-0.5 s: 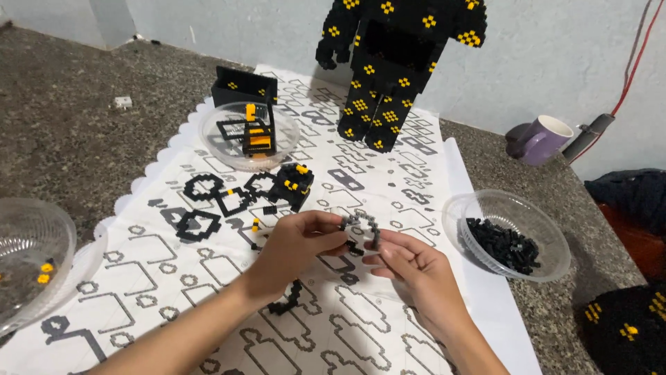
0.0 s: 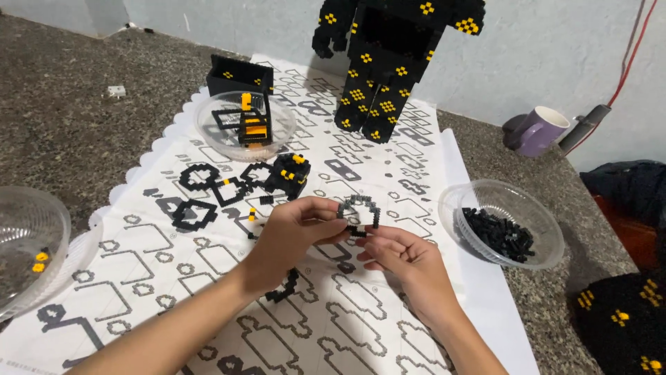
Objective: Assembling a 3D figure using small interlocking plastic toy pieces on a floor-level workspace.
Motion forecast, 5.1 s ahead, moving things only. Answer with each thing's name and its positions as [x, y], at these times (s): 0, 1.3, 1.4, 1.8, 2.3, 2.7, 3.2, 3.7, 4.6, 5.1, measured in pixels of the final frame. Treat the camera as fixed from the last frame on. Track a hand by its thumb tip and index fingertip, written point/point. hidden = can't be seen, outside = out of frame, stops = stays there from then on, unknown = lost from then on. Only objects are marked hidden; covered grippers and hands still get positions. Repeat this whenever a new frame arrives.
black brick ring assembly: [359, 216] [352, 214] [353, 215] [354, 219] [359, 225] [359, 224] [357, 221] [356, 216] [356, 219] [347, 230]
clear plastic bowl of black bricks: [501, 225] [503, 223] [503, 222] [488, 221] stops
small black brick: hidden hidden hidden hidden hidden hidden [450, 210] [415, 215] [355, 231] hidden
left hand: [343, 222]/[344, 211] [340, 222]/[340, 216] [340, 222]/[341, 216] [341, 225]/[342, 218] [346, 230]/[345, 221] [347, 230]/[346, 218] [350, 228]/[348, 219] [343, 224]/[343, 211] [343, 222]/[347, 204] [347, 229]/[350, 199]
right hand: [372, 247]/[365, 233] [492, 219]/[499, 211] [478, 233]/[502, 219] [455, 243]/[486, 215] [455, 243]/[469, 226] [468, 222]/[472, 211] [457, 217]/[452, 208] [429, 218]/[420, 212] [363, 242]/[359, 225] [358, 245]/[351, 227]

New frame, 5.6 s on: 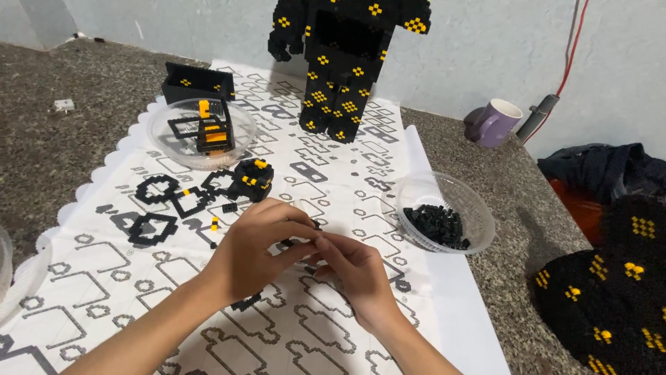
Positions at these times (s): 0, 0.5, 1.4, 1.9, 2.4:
black brick ring assembly: [301, 234] [312, 229] [320, 225] stops
left hand: [315, 247]/[317, 240] [300, 228]/[309, 216] [313, 237]/[317, 225] [316, 244]/[318, 232] [316, 244]/[325, 233]
right hand: [321, 240]/[307, 238] [318, 248]/[331, 236] [323, 250]/[319, 241] [326, 245]/[330, 242] [329, 248]/[324, 239]

